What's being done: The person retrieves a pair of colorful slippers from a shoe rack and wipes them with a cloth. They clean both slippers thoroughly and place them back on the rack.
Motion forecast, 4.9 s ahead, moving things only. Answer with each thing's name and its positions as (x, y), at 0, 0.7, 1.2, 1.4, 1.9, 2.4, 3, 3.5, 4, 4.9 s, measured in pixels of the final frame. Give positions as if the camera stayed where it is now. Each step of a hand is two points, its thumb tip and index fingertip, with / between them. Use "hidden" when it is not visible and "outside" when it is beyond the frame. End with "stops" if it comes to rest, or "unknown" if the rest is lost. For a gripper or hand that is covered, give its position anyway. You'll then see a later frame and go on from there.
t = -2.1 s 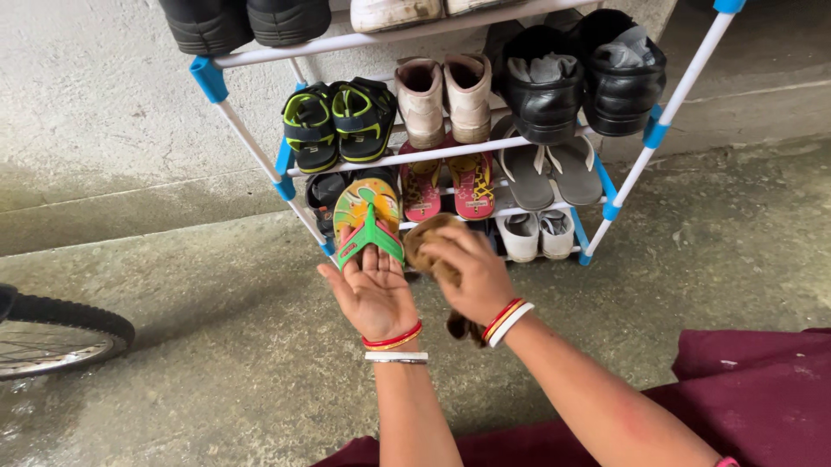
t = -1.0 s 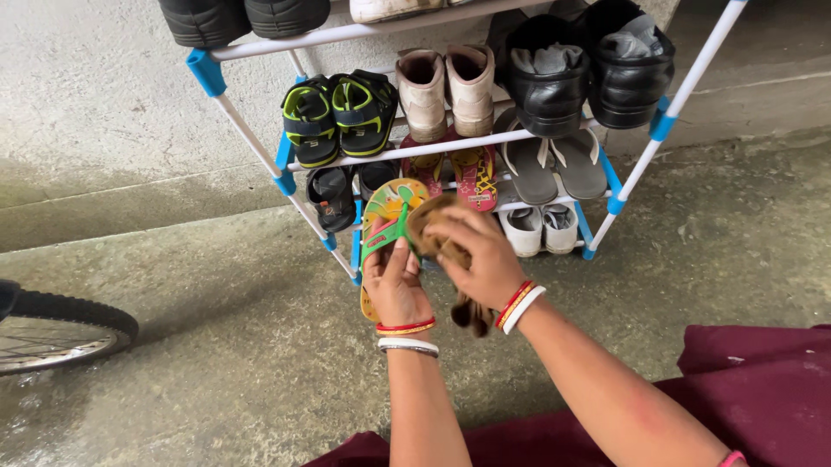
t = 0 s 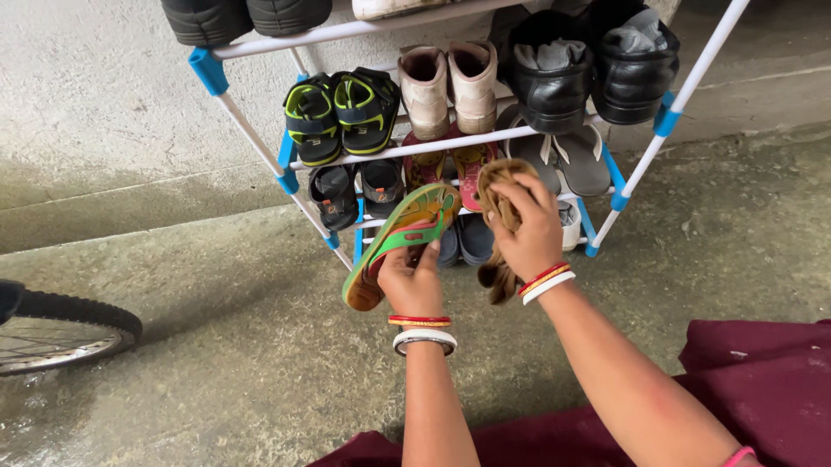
yellow flip-flop with green strap: (399, 240) (398, 249) (400, 248) (405, 244) (410, 252) (402, 245) (398, 238) (405, 238) (381, 234) (405, 256)
brown cleaning cloth: (500, 201) (444, 206) (438, 211) (466, 199) (441, 207) (447, 194) (462, 196) (472, 202) (415, 263) (447, 226)
left hand: (435, 241)/(423, 226) (445, 248)/(437, 233) (441, 252)/(442, 244) (436, 259)/(439, 234) (439, 259)/(446, 241) (436, 255)/(437, 233) (434, 237)/(417, 220) (428, 235)/(411, 220) (347, 258)/(374, 233) (452, 259)/(443, 230)
right hand: (488, 214)/(490, 186) (453, 235)/(446, 209) (449, 237)/(440, 213) (468, 229)/(460, 202) (449, 240)/(438, 213) (455, 225)/(445, 201) (469, 219)/(459, 193) (472, 225)/(466, 197) (427, 288)/(410, 267) (445, 248)/(438, 209)

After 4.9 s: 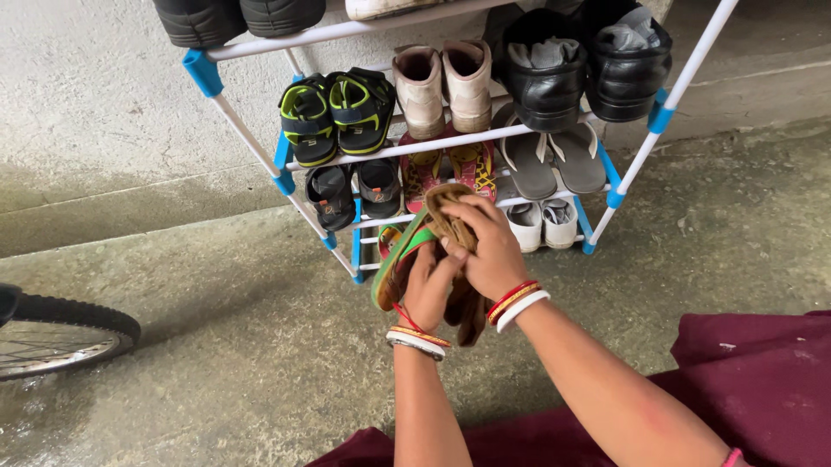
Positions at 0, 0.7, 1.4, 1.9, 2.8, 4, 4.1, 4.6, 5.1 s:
yellow flip-flop with green strap: (406, 253) (382, 273) (395, 240) (397, 228) (441, 229) (379, 256) (372, 256) (358, 266) (387, 260)
brown cleaning cloth: (449, 223) (413, 252) (442, 224) (438, 223) (484, 250) (418, 249) (428, 245) (395, 297) (414, 261)
left hand: (454, 256)/(445, 227) (448, 272)/(453, 244) (429, 266)/(418, 224) (436, 258)/(413, 202) (430, 256)/(421, 267) (356, 243)/(364, 245) (341, 243)/(350, 246) (335, 250)/(338, 252) (379, 248)/(379, 248)
right hand: (447, 245)/(441, 206) (429, 282)/(408, 254) (433, 255)/(424, 215) (439, 253)/(425, 211) (461, 246)/(470, 216) (426, 270)/(418, 231) (434, 268)/(425, 232) (415, 328)/(396, 308) (425, 284)/(414, 254)

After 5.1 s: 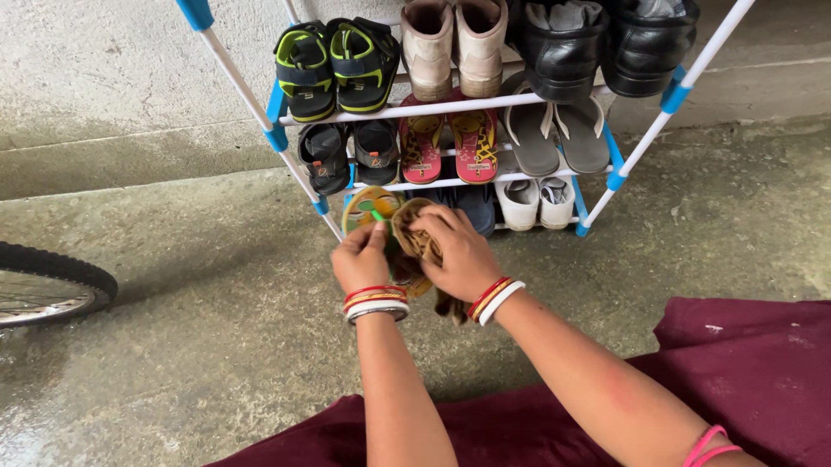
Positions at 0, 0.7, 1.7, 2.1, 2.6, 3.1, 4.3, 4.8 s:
yellow flip-flop with green strap: (387, 236) (399, 241) (424, 242) (449, 238) (438, 242) (433, 243) (388, 215) (380, 223)
brown cleaning cloth: (417, 237) (450, 209) (454, 190) (510, 165) (491, 175) (470, 185) (414, 236) (410, 246)
left hand: (380, 223)/(379, 223) (388, 223)/(382, 225) (423, 240)/(415, 231) (453, 236)/(442, 226) (435, 231)/(428, 223) (429, 228)/(424, 220) (383, 213)/(392, 203) (369, 210)/(377, 204)
right hand: (427, 261)/(417, 230) (451, 228)/(448, 201) (456, 220)/(453, 187) (506, 187)/(508, 156) (487, 199)/(490, 166) (474, 211)/(475, 179) (432, 259)/(419, 223) (430, 264)/(412, 234)

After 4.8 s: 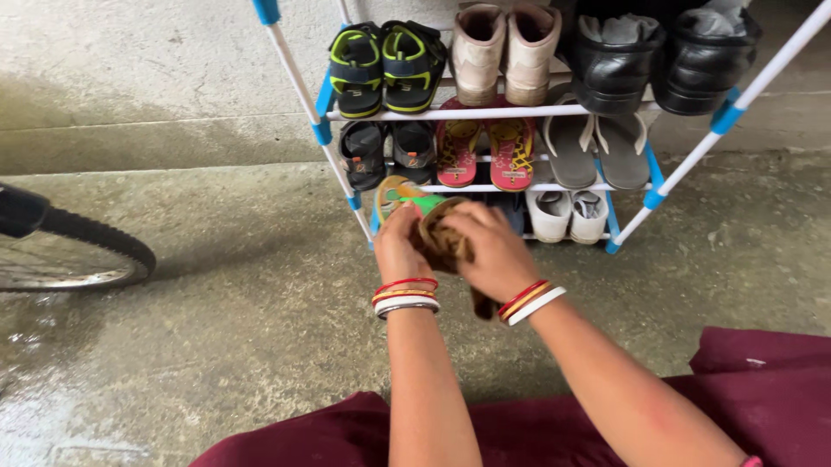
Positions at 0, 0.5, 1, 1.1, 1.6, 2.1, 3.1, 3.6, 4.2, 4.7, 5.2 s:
yellow flip-flop with green strap: (413, 214) (415, 220) (414, 223) (409, 224) (415, 227) (418, 225) (422, 213) (429, 220) (463, 226) (443, 231) (443, 225)
brown cleaning cloth: (441, 239) (451, 232) (439, 233) (440, 245) (445, 248) (448, 244) (453, 216) (482, 209) (499, 193) (495, 193) (491, 209)
left hand: (404, 200)/(411, 195) (398, 210)/(398, 202) (395, 209)/(395, 200) (385, 217)/(388, 207) (396, 213)/(394, 204) (404, 215)/(402, 205) (426, 216)/(423, 197) (421, 210)/(415, 195) (460, 219)/(459, 207) (439, 220)/(438, 206) (437, 211)/(434, 196)
right hand: (460, 258)/(445, 227) (460, 253)/(448, 226) (445, 261)/(438, 233) (453, 266)/(445, 245) (459, 262)/(450, 244) (460, 261)/(448, 243) (454, 238)/(457, 204) (473, 221)/(487, 188) (493, 210)/(506, 182) (490, 215)/(499, 184) (497, 230)/(493, 206)

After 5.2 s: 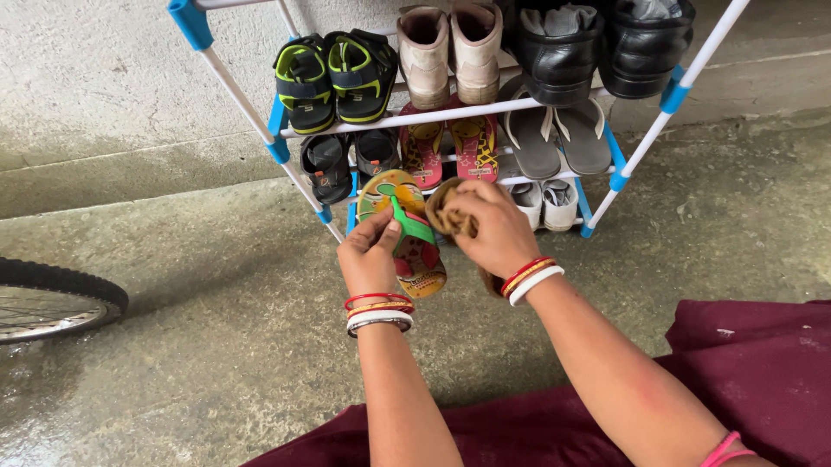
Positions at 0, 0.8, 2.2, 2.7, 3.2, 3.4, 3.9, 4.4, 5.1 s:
yellow flip-flop with green strap: (405, 233) (402, 227) (380, 220) (384, 215) (386, 217) (369, 218) (380, 217) (381, 214) (395, 225)
brown cleaning cloth: (448, 213) (437, 221) (423, 261) (420, 243) (430, 235) (441, 235) (440, 230) (439, 229) (456, 218)
left hand: (396, 221)/(392, 205) (393, 222)/(390, 207) (348, 217)/(355, 203) (361, 213)/(366, 200) (358, 215)/(367, 199) (333, 216)/(341, 200) (343, 218)/(353, 201) (359, 219)/(354, 198) (390, 223)/(377, 209)
right hand: (457, 233)/(450, 209) (438, 241)/(443, 211) (440, 279)/(421, 253) (433, 267)/(419, 238) (437, 259)/(425, 231) (449, 258)/(444, 237) (452, 247)/(445, 227) (452, 252)/(446, 227) (451, 237)/(454, 207)

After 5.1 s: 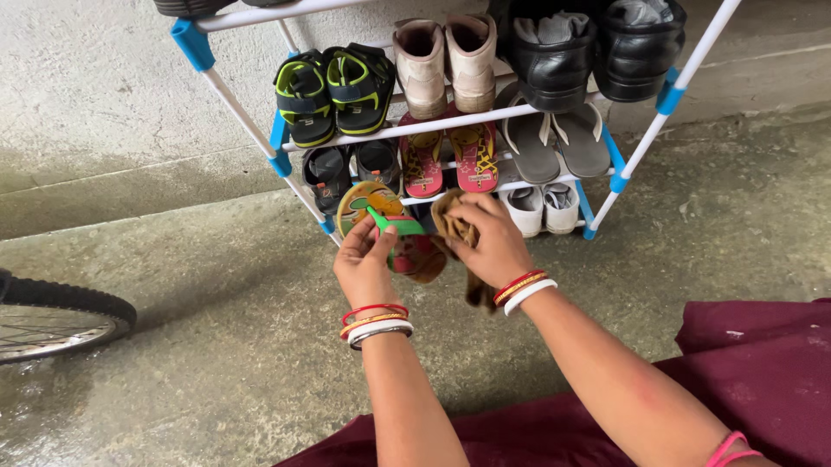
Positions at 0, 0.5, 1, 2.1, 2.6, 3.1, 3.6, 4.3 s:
yellow flip-flop with green strap: (393, 232) (387, 232) (398, 241) (442, 319) (444, 316) (439, 309) stops
brown cleaning cloth: (453, 224) (435, 233) (458, 220) (442, 302) (455, 314) (458, 336) (466, 303) (451, 274)
left hand: (389, 230)/(375, 217) (394, 233)/(378, 223) (390, 235)/(375, 223) (442, 324)/(436, 309) (439, 320)/(428, 311) (433, 319)/(423, 308) (434, 316)/(423, 306) (428, 319)/(427, 310)
right hand: (449, 243)/(451, 213) (440, 256)/(432, 226) (442, 230)/(449, 203) (448, 316)/(441, 299) (466, 323)/(453, 311) (467, 351)/(454, 343) (473, 314)/(460, 302) (454, 287)/(446, 269)

